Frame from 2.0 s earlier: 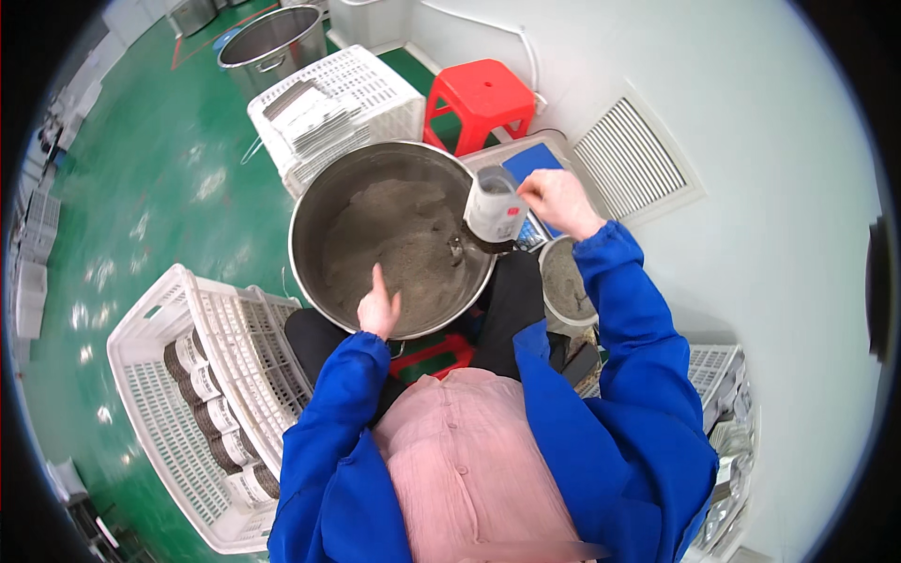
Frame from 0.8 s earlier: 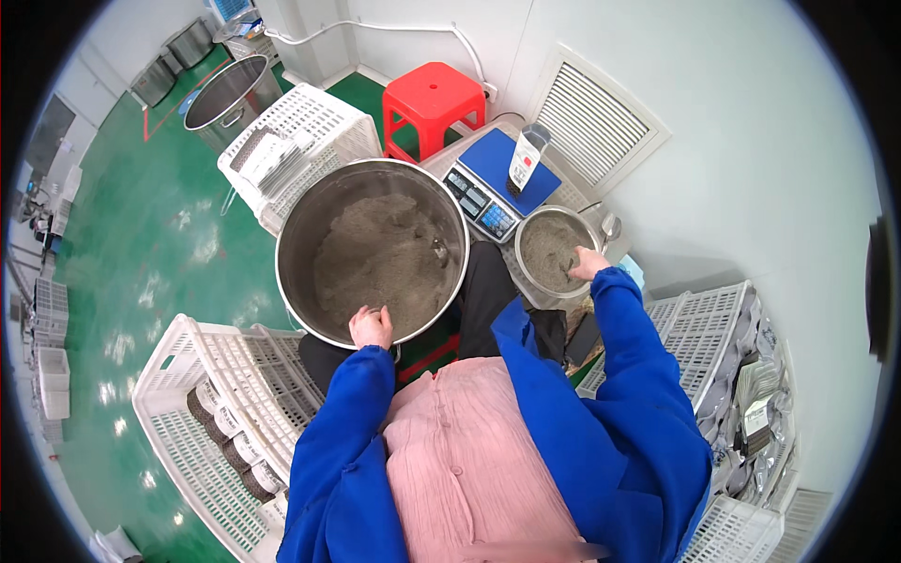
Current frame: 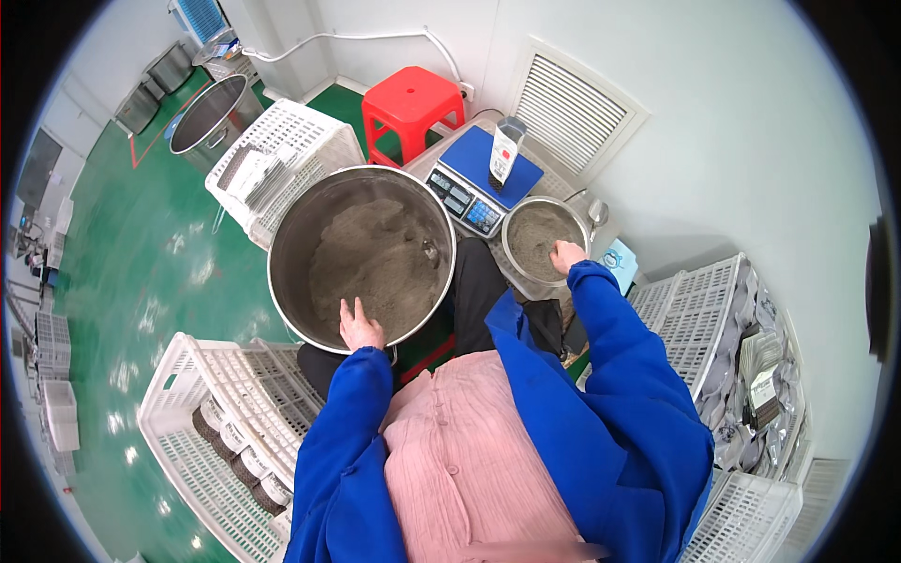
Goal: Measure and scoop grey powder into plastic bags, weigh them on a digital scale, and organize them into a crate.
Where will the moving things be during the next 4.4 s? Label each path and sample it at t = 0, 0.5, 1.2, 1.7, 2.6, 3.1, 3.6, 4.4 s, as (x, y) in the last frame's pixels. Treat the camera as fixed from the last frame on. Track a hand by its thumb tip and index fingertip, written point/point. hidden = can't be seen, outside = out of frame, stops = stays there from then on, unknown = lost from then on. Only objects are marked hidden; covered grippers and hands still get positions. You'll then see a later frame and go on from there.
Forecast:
white and brown pouch: (504, 152) (504, 152) (504, 152) (504, 152) (504, 152) (500, 150) (496, 245) (510, 279)
small metal spoon: (550, 253) (553, 234) (537, 116) (521, 130) (554, 252) hidden hidden hidden
left hand: (374, 317)/(363, 306) (373, 320)/(367, 309) (378, 314)/(369, 310) (376, 315)/(375, 320) (376, 312)/(372, 313) (378, 322)/(364, 302) (452, 267)/(443, 242) (485, 272)/(484, 272)
right hand: (552, 252)/(555, 250) (561, 224)/(566, 227) (573, 100)/(562, 106) (542, 117)/(534, 124) (558, 241)/(562, 240) (509, 152)/(521, 153) (530, 231)/(525, 231) (556, 208)/(545, 184)

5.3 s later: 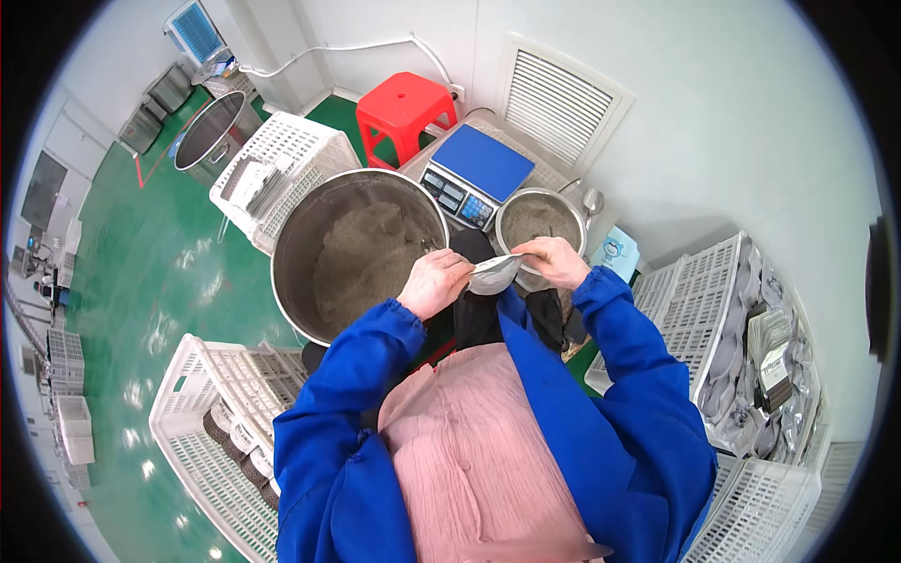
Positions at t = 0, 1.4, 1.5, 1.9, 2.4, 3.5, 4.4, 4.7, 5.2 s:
white and brown pouch: (494, 273) (445, 289) (415, 302) (194, 459) (284, 519) (281, 482) (282, 494) stops
left hand: (469, 277)/(471, 269) (413, 305)/(404, 304) (387, 324)/(378, 321) (189, 456)/(199, 460) (248, 502)/(257, 501) (278, 469)/(264, 489) (252, 209)/(236, 204) (266, 191)/(254, 195) (268, 193)/(264, 199)
right hand: (522, 265)/(516, 253) (473, 263)/(468, 262) (443, 266)/(437, 265) (391, 305)/(382, 303) (408, 321)/(405, 320) (411, 327)/(411, 323) (413, 303)/(416, 302) stops

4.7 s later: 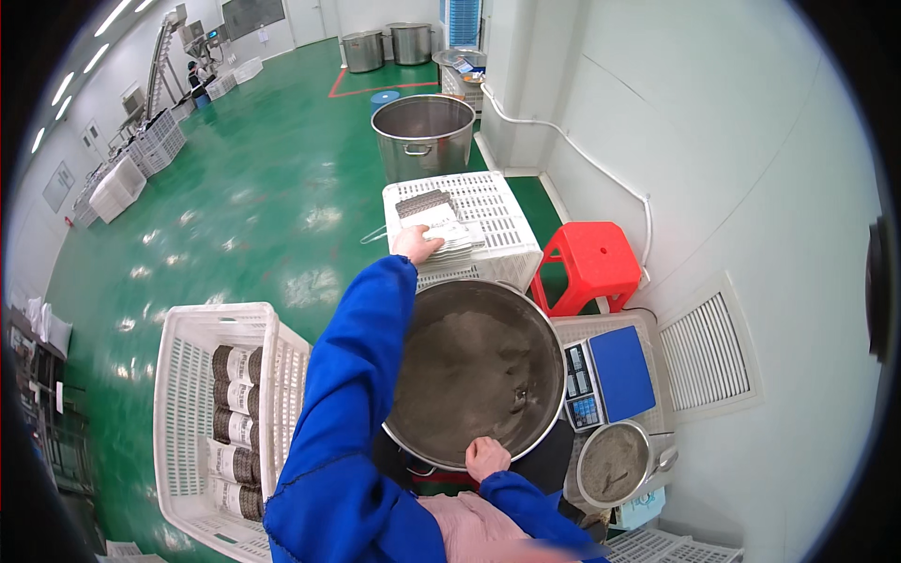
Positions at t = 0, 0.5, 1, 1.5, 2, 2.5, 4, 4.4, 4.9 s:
white and brown pouch: (429, 217) (433, 217) (463, 317) (478, 446) (485, 455) (483, 468) (478, 398) (484, 401) (509, 393)
left hand: (441, 242)/(428, 232) (441, 245)/(432, 245) (459, 361)/(467, 352) (476, 463)/(476, 450) (473, 470)/(478, 464) (481, 461)/(479, 467) (487, 418)/(479, 414) (495, 431)/(486, 429) (502, 434)/(494, 433)
right hand: (474, 444)/(477, 446) (474, 444)/(477, 447) (470, 441)/(475, 441) (495, 436)/(487, 439) (487, 442)/(489, 451) (487, 450)/(492, 462) (496, 444)/(492, 427) (504, 427)/(495, 411) (508, 415)/(505, 403)

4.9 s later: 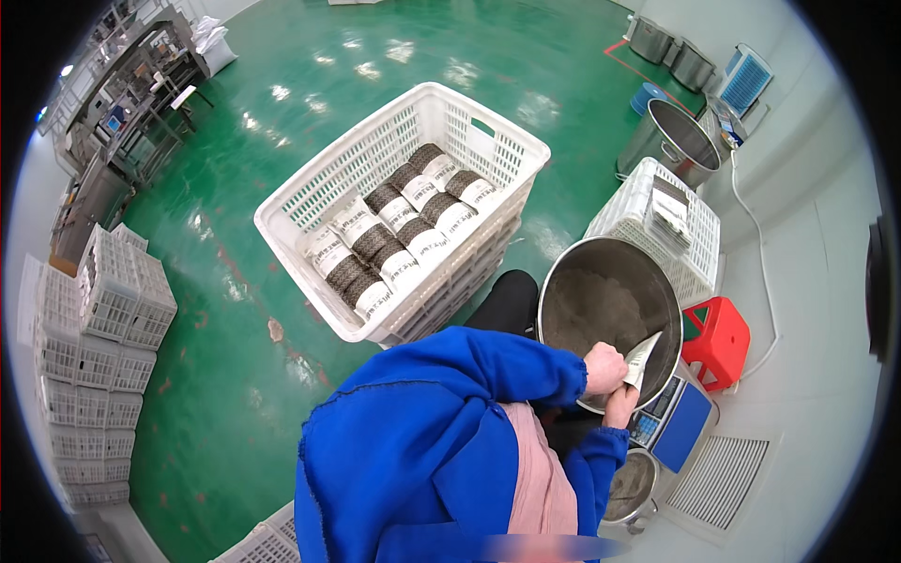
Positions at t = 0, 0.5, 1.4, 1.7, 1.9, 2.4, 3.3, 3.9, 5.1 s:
white and brown pouch: (643, 356) (631, 385) (608, 408) (614, 400) (620, 369) (599, 350) (592, 343) (565, 348) (579, 339)
large metal scoop: (609, 378) (609, 378) (609, 378) (609, 378) (609, 378) (609, 378) (599, 389) (560, 317) (637, 326)
left hand: (614, 381)/(608, 376) (593, 427)/(589, 423) (615, 356)/(612, 362) (612, 343)/(610, 349) (606, 321)/(608, 327) (592, 350)/(605, 346) (585, 355)/(583, 356) (579, 370)/(577, 373) (579, 358)/(576, 359)
right hand: (621, 374)/(623, 365) (640, 381)/(644, 366) (614, 420)/(617, 396) (630, 418)/(626, 393) (643, 424)/(638, 398) (603, 364)/(601, 358) (597, 395)/(598, 400) (567, 331)/(567, 334) (647, 346)/(651, 350)

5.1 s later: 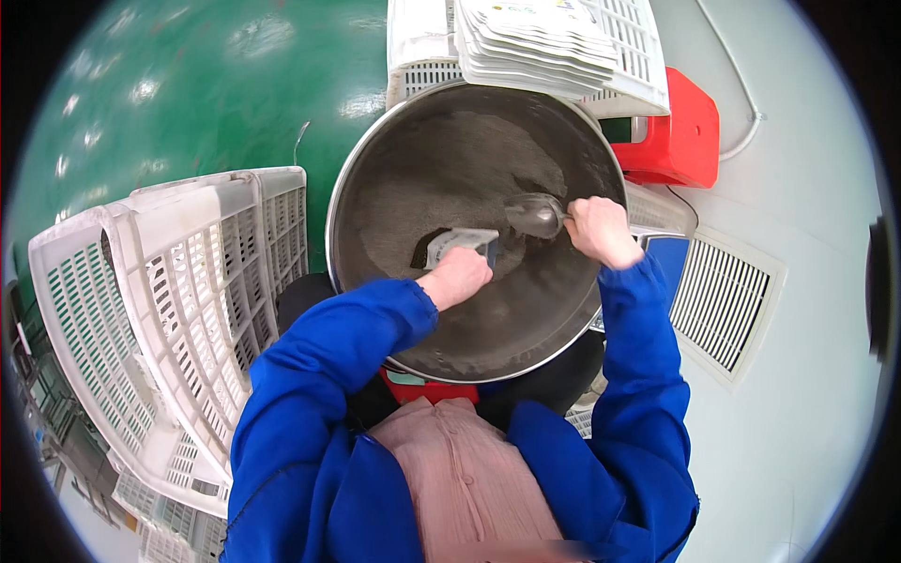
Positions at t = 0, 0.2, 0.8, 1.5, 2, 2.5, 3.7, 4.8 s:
white and brown pouch: (455, 249) (450, 282) (458, 267) (464, 230) (467, 224) (481, 222) (635, 302) (669, 283)
small metal spoon: (598, 397) (598, 397) (598, 397) (598, 397) (598, 397) (598, 397) (598, 397) (598, 376)
large metal scoop: (535, 215) (476, 207) (463, 212) (541, 238) (506, 251) (506, 265) stops
left hand: (469, 280)/(466, 280) (471, 309)/(468, 308) (471, 293)/(471, 294) (467, 257)/(463, 259) (466, 253)/(465, 250) (467, 262)/(468, 257) (436, 312)/(433, 273) (429, 302)/(433, 271)
right hand: (564, 223)/(574, 224) (502, 210)/(508, 208) (507, 221)/(508, 213) (575, 254)/(577, 254) (499, 265)/(504, 266) (556, 195)/(557, 183) (674, 356)/(676, 348) (593, 378)/(610, 363)

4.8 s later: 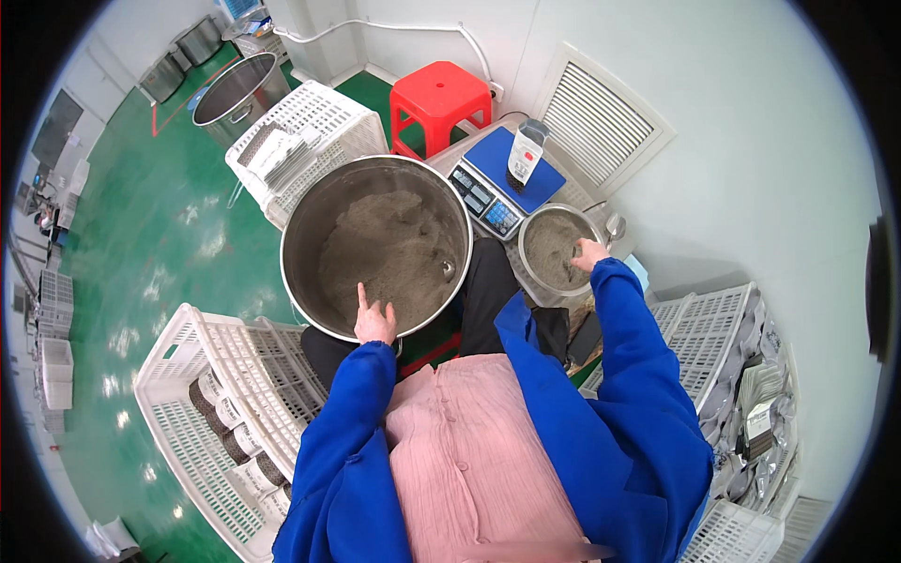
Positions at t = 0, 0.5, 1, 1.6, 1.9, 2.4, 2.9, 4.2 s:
white and brown pouch: (525, 155) (525, 155) (525, 155) (531, 193) (516, 251) (525, 251) (522, 253) (511, 287)
left hand: (389, 309)/(374, 289) (390, 319)/(378, 297) (388, 310)/(368, 290) (404, 286)/(395, 272) (483, 257)/(483, 230) (504, 246)/(504, 245) (506, 252)/(506, 251) (504, 282)/(503, 277)
right hand: (574, 262)/(579, 243) (571, 256)/(575, 250) (542, 172)/(556, 165) (552, 184)/(556, 184) (542, 255)/(545, 253) (577, 204)/(570, 197) (586, 233)/(586, 196) (526, 284)/(524, 274)

